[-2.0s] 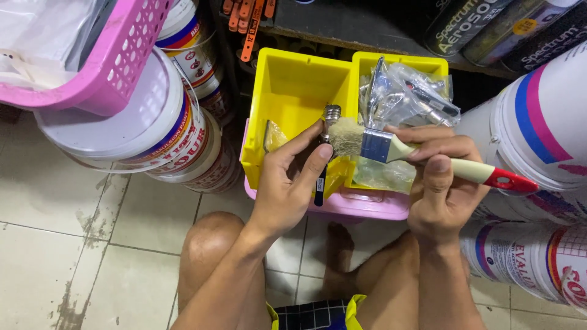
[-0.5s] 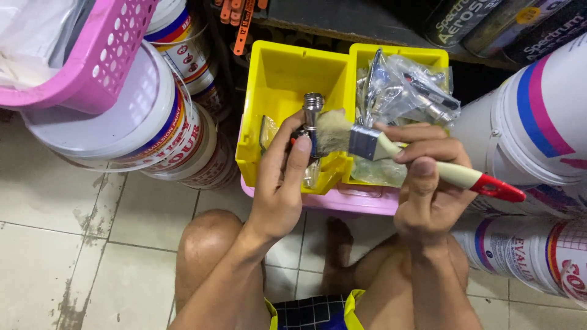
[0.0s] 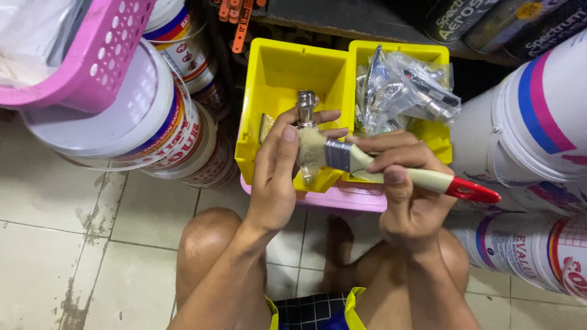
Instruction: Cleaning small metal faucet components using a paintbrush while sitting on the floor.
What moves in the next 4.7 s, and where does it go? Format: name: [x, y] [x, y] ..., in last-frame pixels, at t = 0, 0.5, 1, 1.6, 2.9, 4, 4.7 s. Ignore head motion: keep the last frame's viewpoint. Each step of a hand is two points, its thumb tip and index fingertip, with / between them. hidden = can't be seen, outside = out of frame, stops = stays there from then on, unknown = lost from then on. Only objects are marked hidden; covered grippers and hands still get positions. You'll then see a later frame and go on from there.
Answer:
chrome faucet with black lever: [307, 124] [313, 134] [305, 151] [290, 158] [267, 153] [283, 128] [292, 123]
paintbrush with cream and red handle: [390, 169] [415, 153] [408, 153] [390, 159] [366, 186] [392, 155] [395, 149]
left hand: [290, 132]/[315, 108] [304, 133]/[316, 112] [289, 128]/[306, 141] [293, 131]/[321, 130] [234, 124]/[303, 119] [274, 129]/[283, 110] [305, 138]/[300, 100]
right hand: [388, 168]/[374, 170] [423, 153]/[408, 149] [417, 148]/[398, 151] [401, 158]/[383, 156] [364, 182]/[354, 192] [418, 146]/[397, 153] [415, 159]/[401, 149]

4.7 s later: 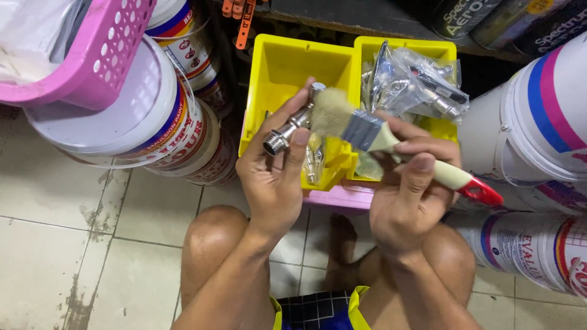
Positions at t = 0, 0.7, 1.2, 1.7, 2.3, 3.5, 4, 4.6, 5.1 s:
chrome faucet with black lever: [297, 121] [289, 120] [304, 129] [312, 141] [317, 135] [325, 152] [324, 144] [320, 142] [333, 146]
paintbrush with cream and red handle: [402, 148] [386, 160] [405, 166] [417, 150] [461, 122] [455, 140] [433, 157] [433, 151] [445, 136]
left hand: [310, 137]/[305, 98] [274, 118]/[298, 101] [287, 121]/[316, 115] [304, 139]/[325, 125] [309, 131]/[329, 113] [337, 173]/[338, 137] [345, 165]/[342, 121] [335, 166]/[335, 119] [346, 174]/[343, 140]
right hand: [422, 158]/[408, 148] [375, 186]/[372, 176] [406, 188]/[396, 182] [415, 156]/[406, 151] [500, 129]/[479, 125] [490, 139]/[464, 138] [453, 170]/[435, 161] [446, 157]/[446, 142] [456, 135]/[455, 131]

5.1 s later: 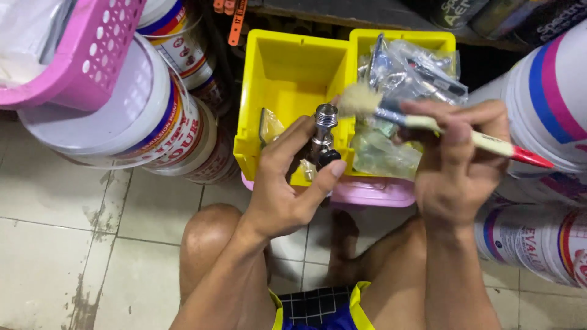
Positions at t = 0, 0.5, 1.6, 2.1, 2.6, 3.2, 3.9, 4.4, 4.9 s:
chrome faucet with black lever: [323, 140] [321, 141] [316, 148] [319, 147] [319, 146] [295, 150] [324, 131] [327, 133] [291, 133]
paintbrush with cream and red handle: [438, 126] [434, 142] [430, 145] [430, 140] [425, 144] [406, 153] [441, 134] [437, 139] [448, 131]
left hand: [337, 169]/[334, 134] [334, 170]/[338, 123] [306, 172]/[334, 127] [311, 170]/[336, 119] [348, 170]/[337, 140] [330, 153]/[330, 139] [326, 148]/[333, 98] [325, 150]/[336, 125] [289, 142]/[312, 135]
right hand: [449, 125]/[449, 121] [458, 143]/[458, 134] [452, 148]/[455, 139] [453, 142]/[455, 136] [449, 150]/[447, 139] [426, 159]/[424, 149] [480, 132]/[463, 127] [466, 141]/[459, 132] [480, 130]/[468, 124]

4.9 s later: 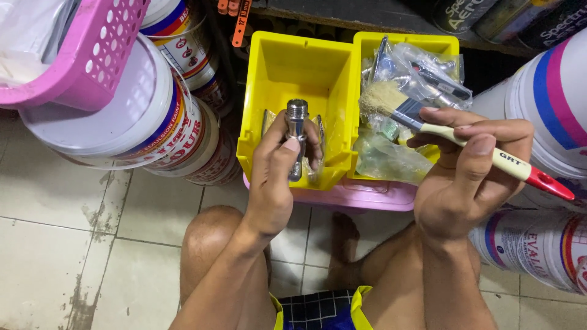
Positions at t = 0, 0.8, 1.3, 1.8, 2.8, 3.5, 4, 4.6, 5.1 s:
chrome faucet with black lever: [296, 136] [304, 137] [308, 137] [308, 138] [310, 139] [312, 138] [313, 139] [306, 151] [310, 153]
left hand: [294, 144]/[318, 138] [301, 148]/[315, 162] [305, 150]/[320, 156] [305, 152]/[321, 158] [307, 151]/[326, 156] [311, 151]/[328, 154] [311, 151]/[328, 158] [298, 151]/[323, 157] [306, 148]/[320, 168]
right hand: [487, 136]/[474, 130] [478, 135]/[467, 126] [480, 133]/[467, 127] [480, 133]/[465, 128] [479, 135]/[466, 126] [476, 134]/[463, 126] [476, 134]/[463, 126] [471, 134]/[459, 128] [469, 134]/[458, 129]

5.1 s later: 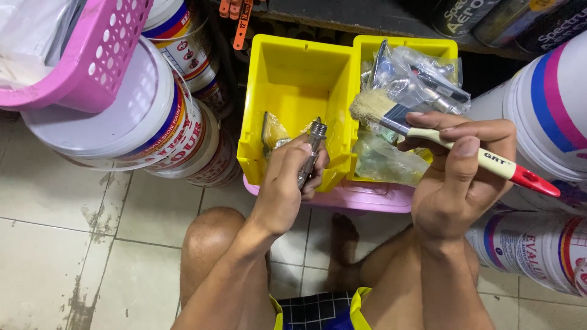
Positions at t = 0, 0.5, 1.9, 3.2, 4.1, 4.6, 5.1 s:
chrome faucet with black lever: [311, 154] [315, 141] [331, 136] [320, 127] [319, 131] [317, 126] [322, 128]
paintbrush with cream and red handle: [445, 139] [444, 147] [454, 143] [437, 162] [392, 133] [385, 144] [434, 129]
left hand: [307, 148]/[320, 169] [313, 145]/[326, 163] [324, 150]/[328, 123] [316, 142]/[318, 124] [312, 147]/[303, 118] [316, 146]/[299, 116] [327, 150]/[309, 122]
right hand: [468, 136]/[457, 130] [460, 139]/[457, 135] [492, 139]/[469, 133] [447, 153]/[439, 154] [440, 121]/[415, 131] [421, 122]/[398, 136] [493, 119]/[455, 131]

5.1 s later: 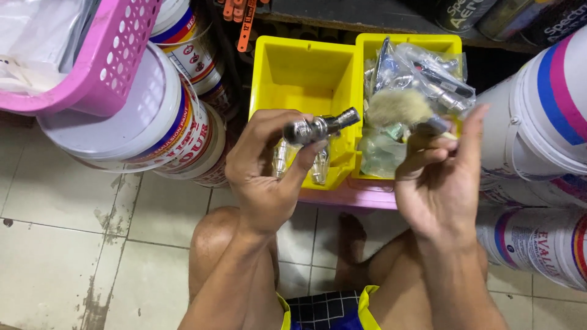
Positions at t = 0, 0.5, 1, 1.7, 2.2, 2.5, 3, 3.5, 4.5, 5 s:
chrome faucet with black lever: [319, 127] [304, 112] [312, 109] [307, 131] [310, 123] [286, 112] [291, 112] [302, 124] [297, 119] [289, 116]
paintbrush with cream and red handle: [431, 125] [420, 148] [390, 156] [415, 162] [424, 160] [388, 175] [426, 173] [459, 153] [381, 181] [426, 171]
left hand: [326, 148]/[306, 121] [302, 132]/[285, 106] [321, 158]/[310, 113] [316, 152]/[308, 113] [306, 133]/[312, 105] [281, 126]/[279, 91] [290, 129]/[283, 106] [299, 143]/[294, 118] [293, 136]/[284, 112] [281, 127]/[270, 113]
right hand: [489, 112]/[452, 126] [445, 150]/[429, 144] [408, 177]/[399, 164] [436, 151]/[415, 161] [462, 188]/[440, 167] [400, 188]/[386, 184] [469, 172]/[436, 174] [513, 137]/[485, 149] [407, 215]/[387, 191] [470, 204]/[445, 179]

